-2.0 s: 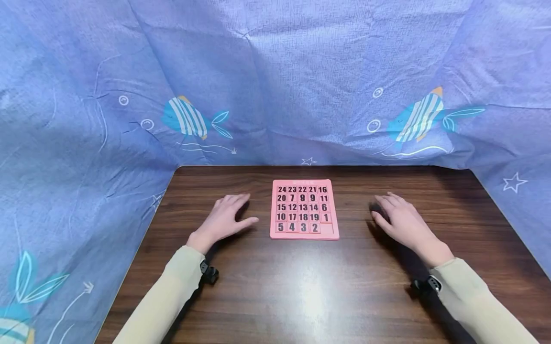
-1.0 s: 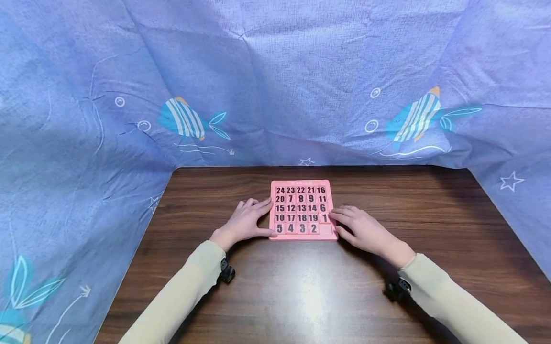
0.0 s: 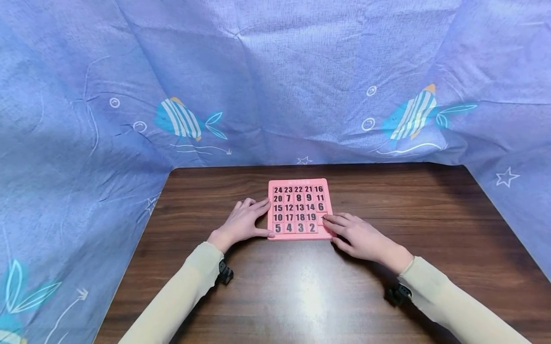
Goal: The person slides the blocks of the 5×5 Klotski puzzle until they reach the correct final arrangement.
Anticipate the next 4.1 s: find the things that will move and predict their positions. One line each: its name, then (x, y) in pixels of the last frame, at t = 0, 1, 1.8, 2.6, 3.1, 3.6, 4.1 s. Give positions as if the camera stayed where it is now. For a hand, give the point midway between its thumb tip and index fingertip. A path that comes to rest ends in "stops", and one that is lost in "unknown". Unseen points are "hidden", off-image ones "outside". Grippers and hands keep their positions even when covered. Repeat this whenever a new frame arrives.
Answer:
pink tile number 6: (321, 206) (321, 206) (321, 207) (322, 219) stops
right hand: (328, 232) (331, 239) (327, 218) (326, 209) (325, 214) (326, 204) (325, 199)

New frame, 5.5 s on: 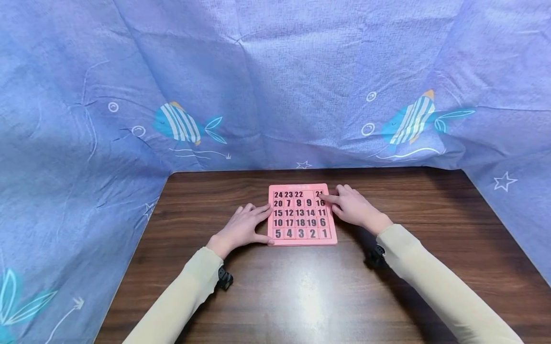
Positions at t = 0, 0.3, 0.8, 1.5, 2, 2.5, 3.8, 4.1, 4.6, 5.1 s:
right hand: (325, 201) (319, 198) (303, 203) (314, 202) (299, 201) (297, 201) (284, 205) (290, 204) (291, 203) (280, 210)

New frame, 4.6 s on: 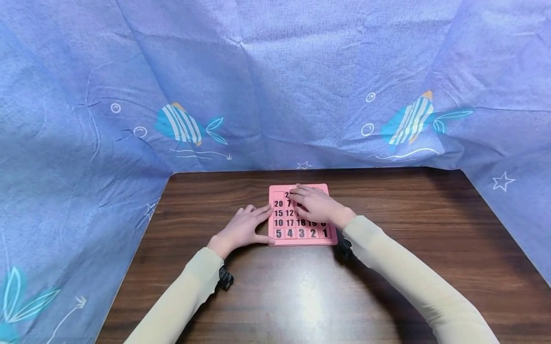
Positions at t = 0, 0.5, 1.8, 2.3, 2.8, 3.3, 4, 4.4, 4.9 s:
right hand: (291, 203) (281, 210) (282, 222) (283, 216) (284, 213) (287, 229) (285, 222) (283, 225) (283, 244)

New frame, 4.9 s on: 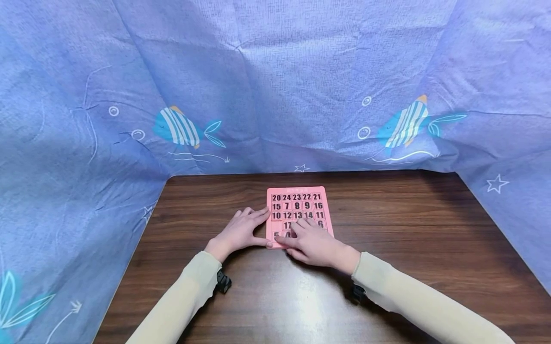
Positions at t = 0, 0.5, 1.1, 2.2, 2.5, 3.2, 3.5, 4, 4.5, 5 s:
pink tile number 4: (288, 235) (288, 235) (288, 236) (276, 237) stops
pink tile number 3: (299, 236) (299, 236) (299, 236) (300, 237) (297, 236) (288, 237) stops
pink tile number 2: hidden hidden hidden hidden hidden hidden (311, 236) (304, 236) (299, 237) (299, 237)
right hand: (281, 246) (282, 235) (293, 245) (300, 246) (299, 247) (295, 242) (313, 241) (310, 244) (311, 242) (333, 245)

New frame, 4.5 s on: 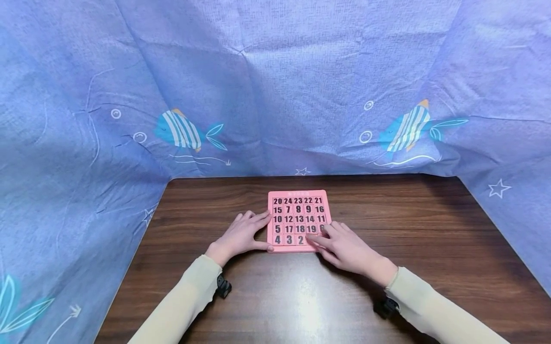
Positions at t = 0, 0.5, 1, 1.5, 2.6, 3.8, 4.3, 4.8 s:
pink tile number 1: hidden (325, 240) (313, 240) stops
pink tile number 6: (322, 228) (322, 228) (322, 228) (323, 229) (324, 240) stops
right hand: (313, 245) (334, 249) (323, 249) (326, 236) (326, 224) (325, 217) (327, 225) (324, 211)

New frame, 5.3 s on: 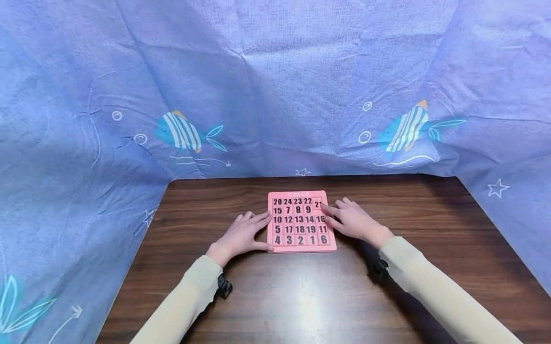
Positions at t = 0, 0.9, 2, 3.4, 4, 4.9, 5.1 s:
right hand: (324, 214) (311, 211) (310, 209) (299, 210) (298, 210) (290, 210) (284, 210)

